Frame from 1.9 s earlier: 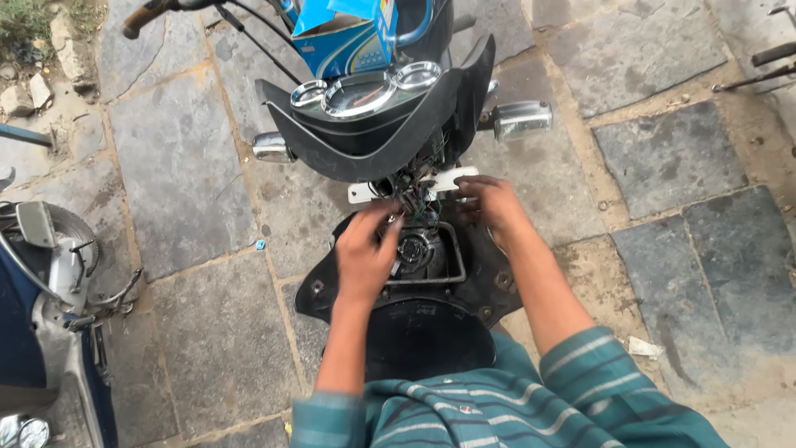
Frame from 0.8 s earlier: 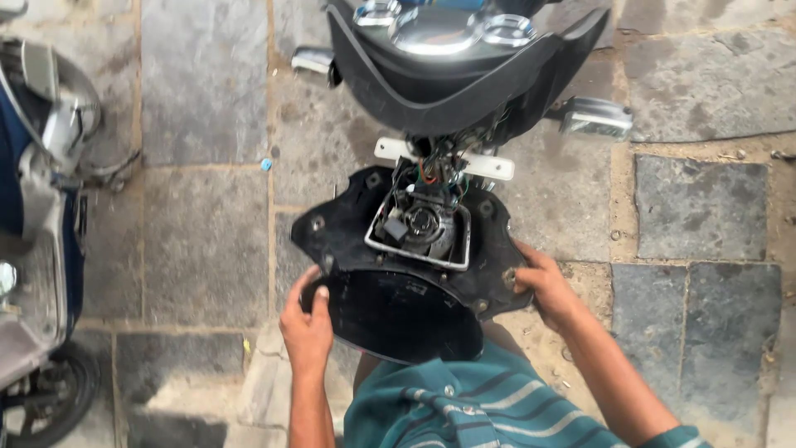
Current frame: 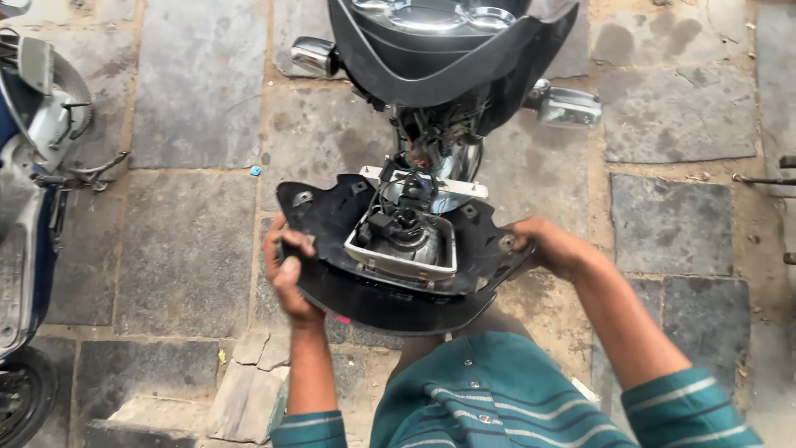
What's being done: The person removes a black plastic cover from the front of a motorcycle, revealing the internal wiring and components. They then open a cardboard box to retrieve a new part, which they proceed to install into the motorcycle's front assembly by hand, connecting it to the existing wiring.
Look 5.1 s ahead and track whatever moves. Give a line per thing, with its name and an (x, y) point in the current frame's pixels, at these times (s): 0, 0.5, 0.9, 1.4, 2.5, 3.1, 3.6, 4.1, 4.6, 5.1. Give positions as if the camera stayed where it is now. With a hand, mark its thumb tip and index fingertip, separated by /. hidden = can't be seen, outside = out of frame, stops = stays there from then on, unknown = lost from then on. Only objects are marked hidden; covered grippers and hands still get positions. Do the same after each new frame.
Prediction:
black plastic headlight cover: (398, 266) (410, 266) (410, 262) (386, 257) (384, 258) (390, 261) (391, 252) (387, 252) (399, 243) (390, 249)
left hand: (292, 263)/(286, 220) (281, 290)/(305, 292) (294, 282)/(316, 272) (287, 245)/(299, 260) (327, 279)/(327, 275) (335, 280)/(330, 280) (319, 262)/(319, 248) (293, 251)/(285, 247) (321, 238)/(315, 227) (313, 237)/(309, 221)
right hand: (515, 230)/(517, 244) (515, 248)/(491, 232) (512, 259)/(492, 234) (494, 255)/(485, 232) (468, 266)/(488, 231) (428, 160)/(424, 157) (428, 153)/(422, 153) (467, 270)/(521, 250) (474, 276)/(474, 282) (467, 285)/(469, 292)

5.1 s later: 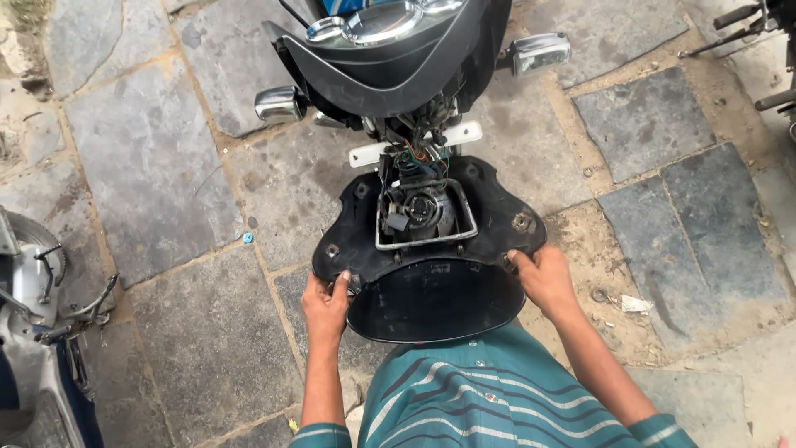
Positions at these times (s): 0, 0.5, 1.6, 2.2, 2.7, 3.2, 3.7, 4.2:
black plastic headlight cover: (429, 253) (430, 252) (422, 250) (420, 255) (419, 255) (426, 253) (425, 259) (403, 252)
left hand: (346, 275)/(335, 262) (350, 276)/(336, 262) (353, 305)/(336, 269) (347, 300)/(339, 261) (344, 293)/(339, 259) (352, 296)/(343, 268) (348, 296)/(340, 265) (332, 296)/(321, 269)
right hand: (511, 254)/(514, 260) (507, 260)/(509, 261) (502, 251)/(517, 221) (515, 250)/(517, 224) (509, 244)/(513, 233) (514, 250)/(519, 229) (514, 243)/(513, 229) (560, 293)/(559, 272)

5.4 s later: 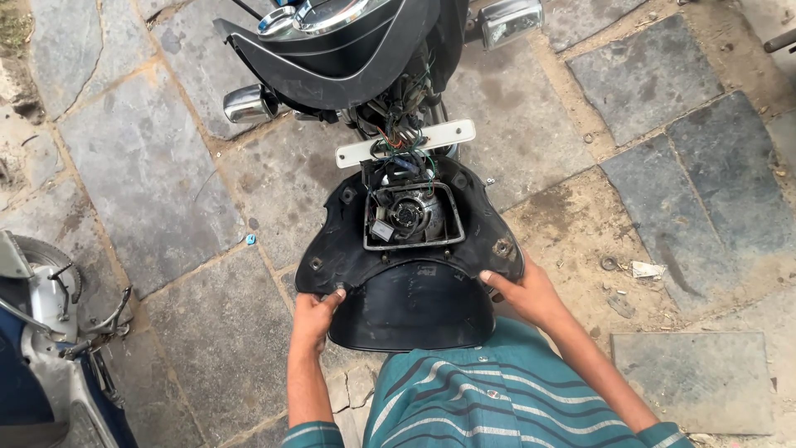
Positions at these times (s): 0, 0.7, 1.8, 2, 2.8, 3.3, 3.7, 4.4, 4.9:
left hand: (343, 293)/(337, 279) (347, 297)/(341, 282) (352, 291)/(348, 281) (351, 288)/(347, 274) (351, 297)/(342, 277) (353, 300)/(348, 283) (354, 303)/(348, 284) stops
right hand: (487, 274)/(498, 253) (471, 164)/(466, 141) (449, 133)/(440, 126) (439, 145)/(428, 127) (436, 157)/(427, 131) (435, 163)/(423, 131) (424, 185)/(427, 128) (439, 155)/(431, 130) (438, 156)/(430, 132)

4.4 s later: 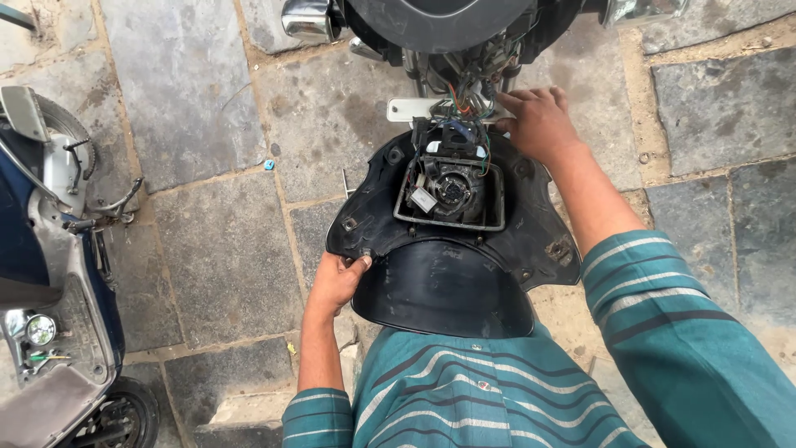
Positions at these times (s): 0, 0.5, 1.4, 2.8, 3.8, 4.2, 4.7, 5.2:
left hand: (369, 261)/(367, 241) (369, 264)/(366, 242) (369, 264)/(364, 239) (366, 246)/(360, 247) (367, 239)/(359, 230) (365, 238)/(360, 228) (361, 232)/(359, 229) (355, 219)/(346, 234)
right hand: (500, 125)/(499, 95) (498, 127)/(498, 97) (453, 211)/(456, 197) (481, 199)/(493, 161) (460, 93)/(528, 43) (457, 137)/(509, 58) (531, 240)/(569, 221) (540, 221)/(551, 228)

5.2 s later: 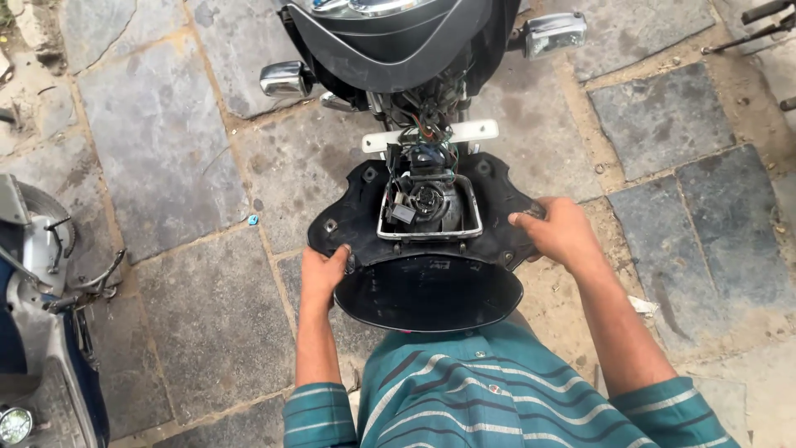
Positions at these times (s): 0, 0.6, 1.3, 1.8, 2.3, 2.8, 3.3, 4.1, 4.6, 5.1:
black plastic headlight cover: (427, 246) (419, 240) (420, 241) (410, 241) (405, 241) (426, 239) (421, 243) stops
left hand: (347, 249)/(340, 265) (343, 241)/(338, 232) (319, 274)/(333, 241) (337, 278)/(321, 246) (343, 285)/(321, 255) (363, 292)/(345, 259) (373, 300)/(339, 266) (363, 292)/(338, 267) stops
right hand: (514, 218)/(526, 224) (505, 224)/(529, 206) (495, 232)/(535, 209) (485, 246)/(529, 216) (475, 258)/(501, 224) (524, 239)/(521, 205) (509, 240)/(532, 204) (495, 244)/(522, 208) (517, 220)/(528, 195) (523, 199)/(546, 170)

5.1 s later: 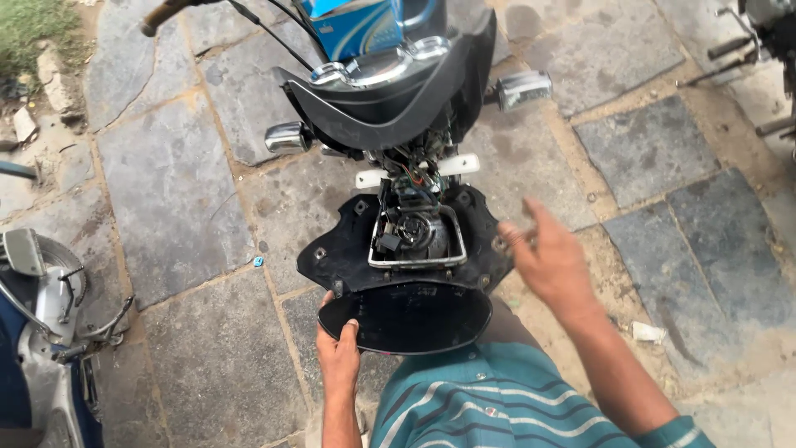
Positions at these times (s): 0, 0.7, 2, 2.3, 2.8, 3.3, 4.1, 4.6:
black plastic headlight cover: (410, 273) (437, 281) (441, 269) (439, 271) (439, 270) (431, 274) (419, 290) (425, 289)
blue cardboard box: (354, 27) (380, 26) hidden hidden hidden outside (442, 282) (446, 284)
left hand: (352, 320)/(331, 292) (377, 334)/(354, 305) (382, 326)/(357, 302) (382, 336)/(358, 311) (384, 343)/(360, 315) (370, 336)/(347, 310) (376, 338)/(347, 309) (393, 324)/(349, 312)
right hand: (503, 228)/(524, 200) (377, 11)/outside outside outside unknown

